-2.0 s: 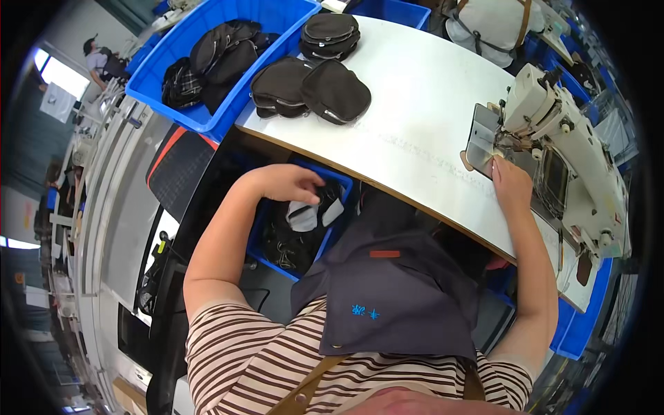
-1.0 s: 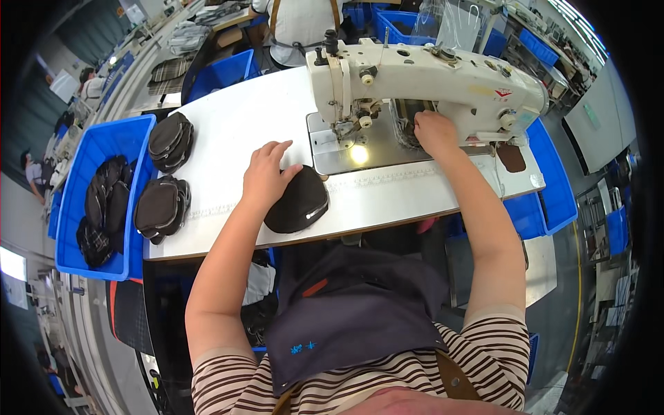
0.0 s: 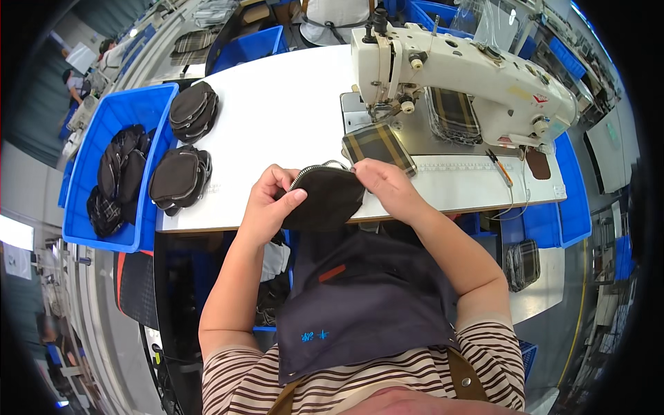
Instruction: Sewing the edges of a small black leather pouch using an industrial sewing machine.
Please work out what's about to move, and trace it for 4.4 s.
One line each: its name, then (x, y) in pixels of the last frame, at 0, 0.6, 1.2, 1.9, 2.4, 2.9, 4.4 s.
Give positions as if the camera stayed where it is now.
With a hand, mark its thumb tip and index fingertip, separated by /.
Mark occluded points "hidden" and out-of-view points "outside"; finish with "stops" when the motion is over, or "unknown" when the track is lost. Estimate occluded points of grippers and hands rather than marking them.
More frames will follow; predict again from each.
black zippered pouch: (323, 197) (346, 255) (360, 265) (369, 273) (367, 265) (337, 244) (335, 160)
plaid fabric panel: (379, 151) (379, 151) (379, 151) (379, 151) (379, 151) (372, 153) (363, 137)
left hand: (303, 192)/(286, 190) (363, 219)/(352, 219) (376, 231)/(363, 231) (384, 243)/(367, 244) (384, 232)/(364, 234) (339, 227)/(331, 223) (348, 136)/(347, 134)
right hand: (355, 174)/(349, 178) (363, 228)/(357, 225) (380, 247)/(380, 247) (369, 260)/(371, 259) (370, 264)/(375, 258) (392, 164)/(385, 151) (376, 183)/(366, 170)

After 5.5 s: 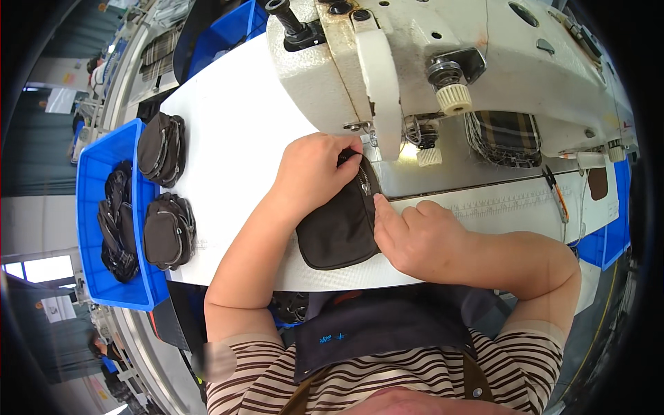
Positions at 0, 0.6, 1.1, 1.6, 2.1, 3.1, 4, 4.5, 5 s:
black zippered pouch: (338, 218) (338, 217) (337, 216) (339, 216) (342, 188) (335, 150) (329, 145) (328, 133) (325, 137)
left hand: (355, 159)/(352, 153) (358, 156)/(354, 152) (355, 159)/(350, 151) (357, 157)/(354, 150) (360, 126)/(365, 107) (379, 192)/(372, 161) (369, 174)/(375, 166) (366, 172)/(373, 156) (371, 172)/(379, 157)
right hand: (396, 236)/(392, 221) (397, 234)/(388, 216) (396, 235)/(384, 215) (397, 235)/(391, 218) (400, 198)/(388, 175) (399, 184)/(405, 166) (408, 193)/(394, 177) (409, 188)/(392, 167) (405, 192)/(390, 175)

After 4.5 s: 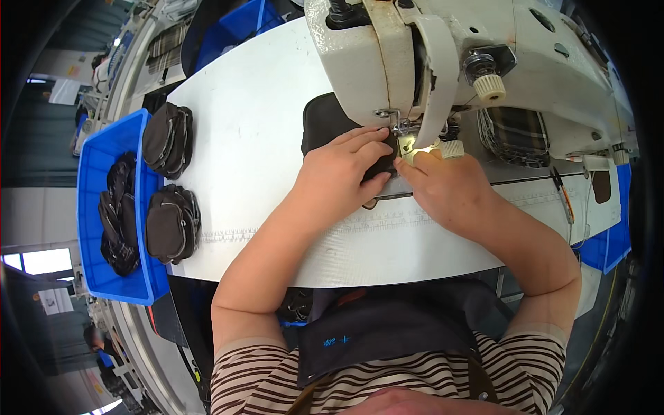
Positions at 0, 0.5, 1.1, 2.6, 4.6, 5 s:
left hand: (380, 167)/(388, 151) (385, 167)/(393, 152) (381, 159)/(383, 144) (378, 148)/(384, 132) (378, 160)/(379, 142) (376, 160)/(385, 146)
right hand: (422, 185)/(405, 162) (418, 189)/(404, 171) (417, 178)/(398, 158) (399, 146)/(399, 135) (411, 161)/(415, 163) (408, 162)/(406, 161)

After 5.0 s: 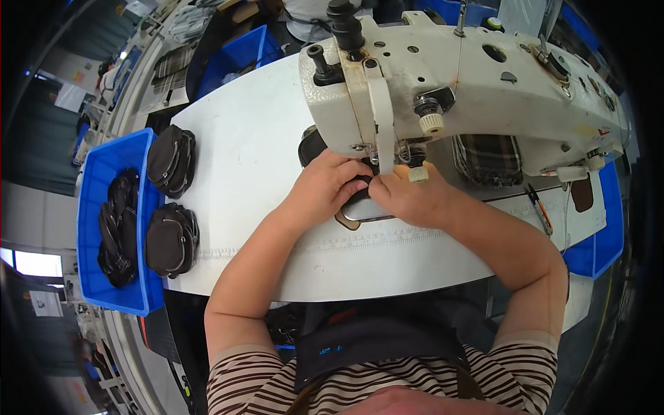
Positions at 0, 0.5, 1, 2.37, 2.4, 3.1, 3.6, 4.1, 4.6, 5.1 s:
black zippered pouch: (327, 148) (317, 153) (314, 153) (317, 149) (316, 149) (312, 147) (314, 144) (311, 147) stops
left hand: (361, 188)/(369, 175) (356, 185)/(369, 176) (355, 185)/(371, 176) (354, 177)/(364, 168) (354, 178)/(365, 168) (346, 175)/(363, 166) (354, 176)/(365, 166) (351, 178)/(366, 168) (353, 175)/(365, 166) (353, 171)/(360, 162)
right hand: (389, 189)/(387, 188) (395, 215)/(391, 206) (394, 216)/(393, 209) (396, 205)/(377, 187) (396, 205)/(378, 188) (395, 204)/(378, 186) (401, 205)/(384, 180) (399, 205)/(381, 181) (398, 204)/(382, 187) (401, 203)/(380, 175)

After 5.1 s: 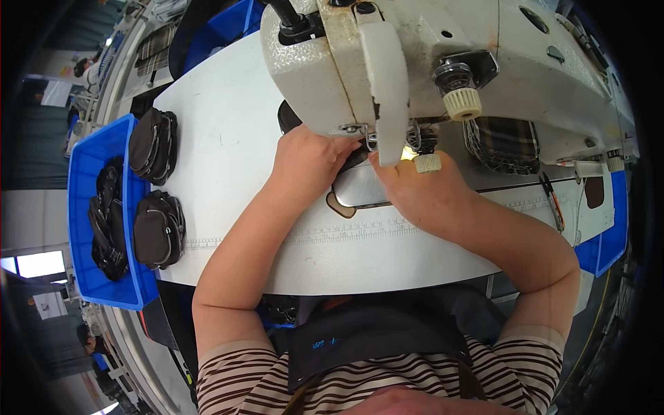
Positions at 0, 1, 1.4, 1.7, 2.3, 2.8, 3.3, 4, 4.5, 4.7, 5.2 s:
black zippered pouch: (295, 120) (304, 140) (301, 137) (298, 141) (314, 150) (307, 138) (301, 143) (300, 140) (307, 153) (304, 153) (319, 163)
left hand: (348, 148)/(356, 138) (350, 177)/(354, 157) (349, 168)/(354, 157) (352, 173)/(355, 163) (347, 152)/(357, 142) (353, 171)/(370, 155) (360, 175)/(358, 167) (354, 178)/(358, 165) (363, 177)/(368, 154) (367, 175)/(373, 151) (350, 218)/(367, 159)
right hand: (403, 185)/(379, 153) (395, 187)/(370, 161) (395, 185)/(378, 168) (398, 190)/(381, 174) (396, 195)/(378, 171) (394, 188)/(379, 169) (393, 190)/(376, 168) (397, 194)/(381, 169) (402, 187)/(387, 172) (401, 179)/(385, 163) (403, 198)/(378, 182)

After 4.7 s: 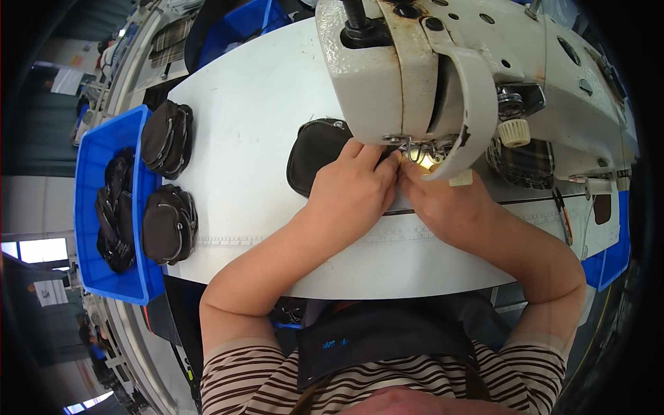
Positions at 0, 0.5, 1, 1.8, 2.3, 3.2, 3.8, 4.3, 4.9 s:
black zippered pouch: (327, 156) (342, 167) (335, 164) (340, 162) (334, 154) (335, 143) stops
left hand: (389, 182)/(396, 158) (370, 224)/(391, 166) (371, 199)/(389, 174) (379, 203)/(397, 175) (375, 194)/(392, 171) (381, 178)/(391, 153) (390, 168)/(384, 142) (387, 164)/(384, 145) (376, 173)/(379, 154)
right hand: (422, 187)/(407, 170) (423, 206)/(400, 189) (416, 211)/(401, 195) (423, 210)/(416, 198) (421, 207)/(414, 195) (416, 199)/(400, 181) (406, 157)/(407, 153) (402, 159)/(406, 154) (406, 171)/(388, 153)

